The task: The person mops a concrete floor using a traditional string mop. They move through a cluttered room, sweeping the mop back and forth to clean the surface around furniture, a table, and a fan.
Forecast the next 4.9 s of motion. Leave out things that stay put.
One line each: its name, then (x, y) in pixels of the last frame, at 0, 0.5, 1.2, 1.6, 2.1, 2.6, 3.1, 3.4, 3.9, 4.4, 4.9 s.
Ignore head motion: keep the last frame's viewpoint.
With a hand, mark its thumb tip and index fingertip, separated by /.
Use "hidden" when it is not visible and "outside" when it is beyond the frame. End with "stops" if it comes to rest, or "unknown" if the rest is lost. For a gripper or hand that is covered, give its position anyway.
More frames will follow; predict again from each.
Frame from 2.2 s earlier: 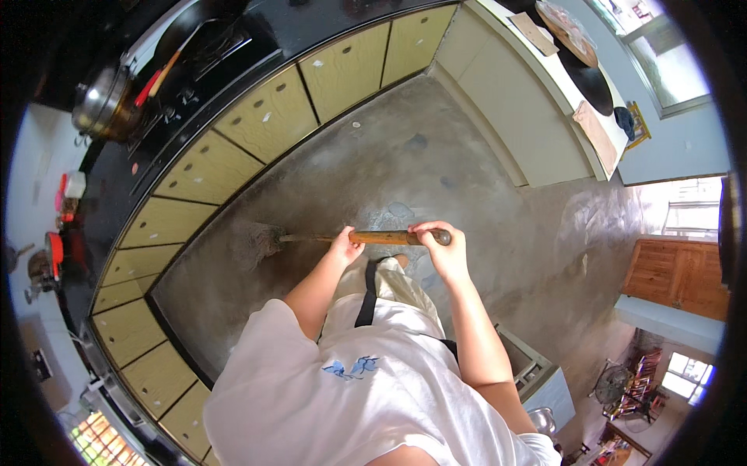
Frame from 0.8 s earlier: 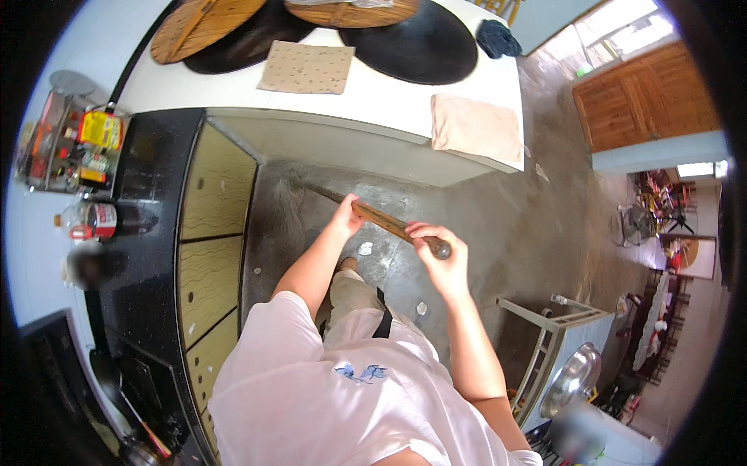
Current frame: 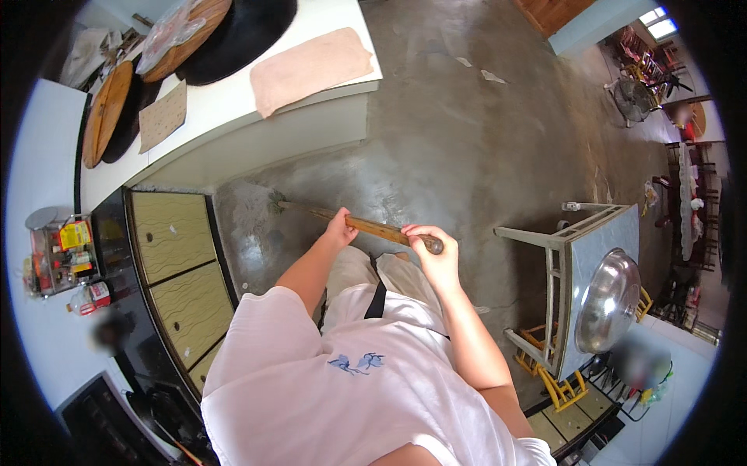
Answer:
wooden-handled string mop: (328, 214) (441, 181) (489, 85) (490, 60) (480, 40) outside outside outside outside outside (485, 43)
left hand: (349, 210)/(347, 215) (449, 189)/(448, 194) (494, 104)/(496, 110) (480, 74)/(483, 78) (464, 58)/(466, 61) (431, 8)/(433, 11) outside outside outside outside (457, 54)/(459, 54)
right hand: (414, 238)/(411, 236) (546, 211)/(545, 208) (572, 66)/(570, 65) (547, 25)/(543, 24) outside/(518, 0) outside outside outside outside outside outside

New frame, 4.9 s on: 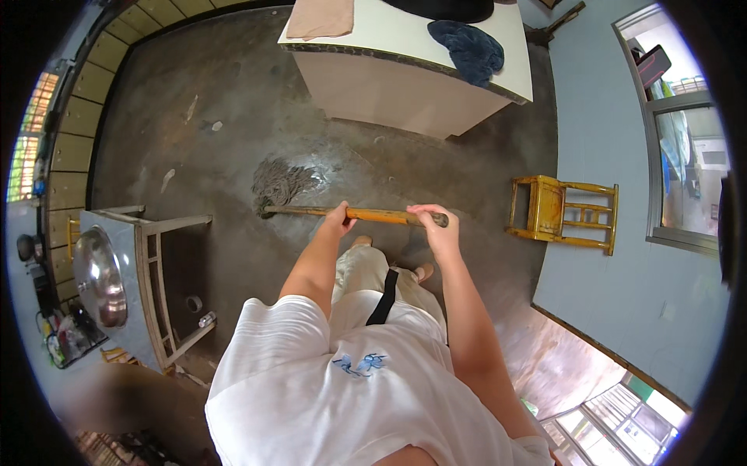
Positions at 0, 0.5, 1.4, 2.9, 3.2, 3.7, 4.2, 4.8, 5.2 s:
wooden-handled string mop: (324, 212) (424, 231) (555, 160) (553, 61) (548, 37) (542, 14) (539, 5) outside outside
left hand: (349, 202)/(351, 208) (423, 215)/(425, 221) (541, 160)/(541, 164) (529, 65)/(532, 67) (529, 43)/(532, 45) (525, 23)/(527, 25) (526, 12)/(525, 15) outside outside
right hand: (423, 213)/(417, 212) (522, 230)/(517, 230) (621, 149)/(620, 149) (575, 26)/(575, 28) (568, 4)/(567, 5) outside outside outside outside

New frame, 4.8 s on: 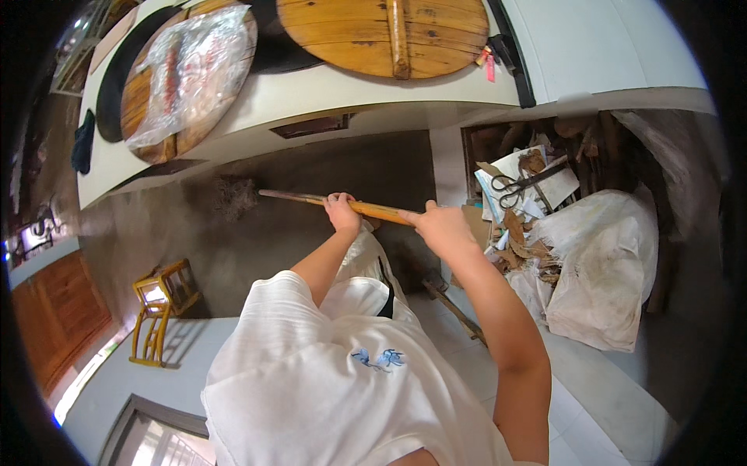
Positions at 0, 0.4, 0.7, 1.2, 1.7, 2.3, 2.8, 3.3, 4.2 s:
wooden-handled string mop: (319, 200) (431, 199) (470, 231) (455, 300) (396, 308) (267, 287) (251, 276) (232, 267) (279, 271)
left hand: (355, 204)/(352, 201) (457, 221)/(458, 217) (479, 259)/(482, 253) (444, 318)/(452, 308) (397, 317)/(404, 308) (308, 302)/(309, 292) (287, 303)/(287, 294) (269, 284)/(266, 275) (319, 276)/(316, 267)
right hand: (426, 221)/(407, 213) (528, 271)/(522, 249) (532, 325)/(533, 306) (467, 393)/(472, 373) (413, 411)/(417, 380) (317, 393)/(309, 361) (286, 313)/(290, 311) (262, 292)/(267, 289) (326, 279)/(330, 275)

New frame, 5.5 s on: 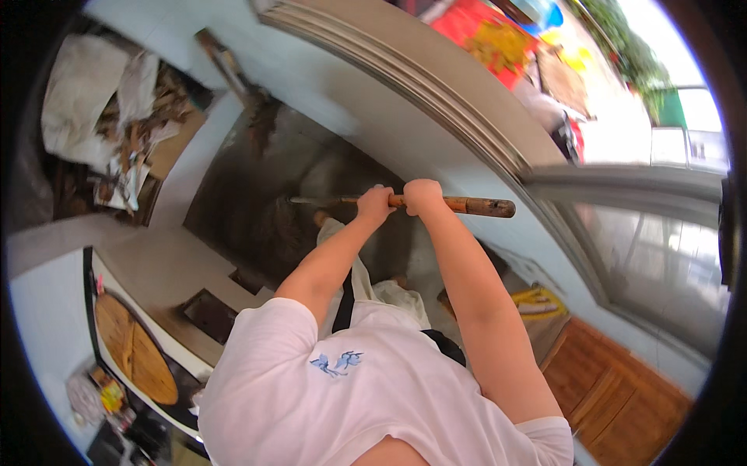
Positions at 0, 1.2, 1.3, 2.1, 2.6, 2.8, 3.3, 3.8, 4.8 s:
wooden-handled string mop: (353, 200) (483, 318) (488, 316) (413, 278) (361, 220) (355, 211) (385, 271) (405, 339) (420, 379)
left hand: (392, 209)/(389, 199) (476, 349)/(483, 345) (481, 348)/(490, 343) (421, 306)/(408, 303) (294, 208)/(296, 200) (288, 169)/(296, 165) (347, 231)/(354, 230) (375, 317)/(382, 311) (386, 367)/(388, 364)
right hand: (414, 209)/(416, 202) (473, 357)/(479, 354) (465, 354)/(470, 351) (419, 259)/(415, 262) (352, 199)/(348, 200) (343, 185)/(337, 185) (381, 246)/(376, 247) (398, 324)/(396, 322) (403, 352)/(399, 352)

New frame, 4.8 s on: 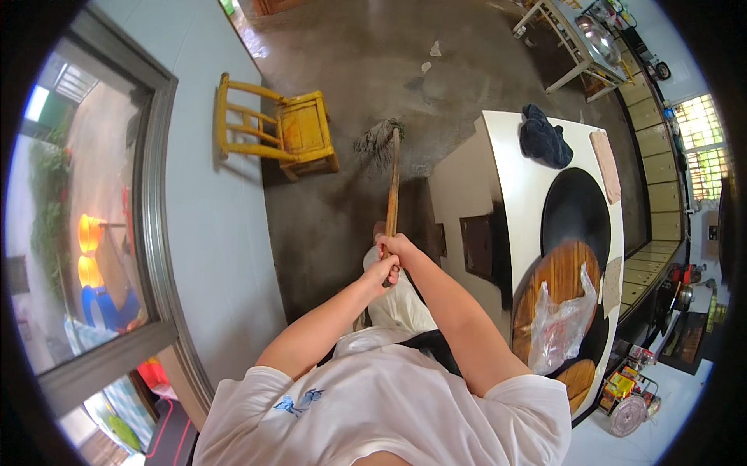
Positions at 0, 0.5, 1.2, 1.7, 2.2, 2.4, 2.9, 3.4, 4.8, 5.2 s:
wooden-handled string mop: (393, 198) (411, 119) (406, 53) (388, 13) outside outside outside outside outside outside
left hand: (399, 261)/(393, 263) (415, 160)/(411, 165) (406, 65)/(407, 81) (373, 18)/(363, 28) outside outside outside outside outside (477, 2)/outside
right hand: (378, 242)/(380, 247) (394, 155)/(395, 161) (391, 79)/(392, 85) (361, 27)/(361, 30) outside outside outside outside outside outside

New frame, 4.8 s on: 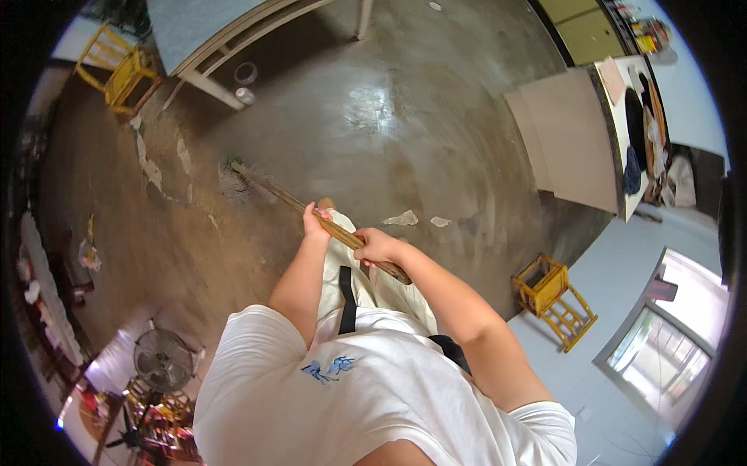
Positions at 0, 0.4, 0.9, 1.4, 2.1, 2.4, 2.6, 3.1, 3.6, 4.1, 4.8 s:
wooden-handled string mop: (299, 207) (378, 216) (472, 222) (487, 225) (465, 201) (423, 202) (388, 218) (371, 290) (455, 290) (502, 314) (474, 337)
left hand: (311, 201)/(315, 209) (390, 215)/(388, 224) (466, 227)/(465, 237) (482, 237)/(475, 242) (458, 236)/(450, 210) (427, 235)/(413, 209) (398, 245)/(382, 224) (380, 292)/(379, 291) (459, 291)/(444, 280) (496, 327)/(486, 317) (472, 348)/(471, 350)
right hand: (358, 257)/(349, 244) (425, 283)/(419, 268) (479, 298)/(477, 288) (479, 290)/(494, 269) (459, 292)/(469, 264) (436, 299)/(440, 269) (412, 306)/(414, 279) (404, 351)/(401, 330) (485, 347)/(484, 330) (496, 371)/(503, 359) (471, 393)/(475, 386)

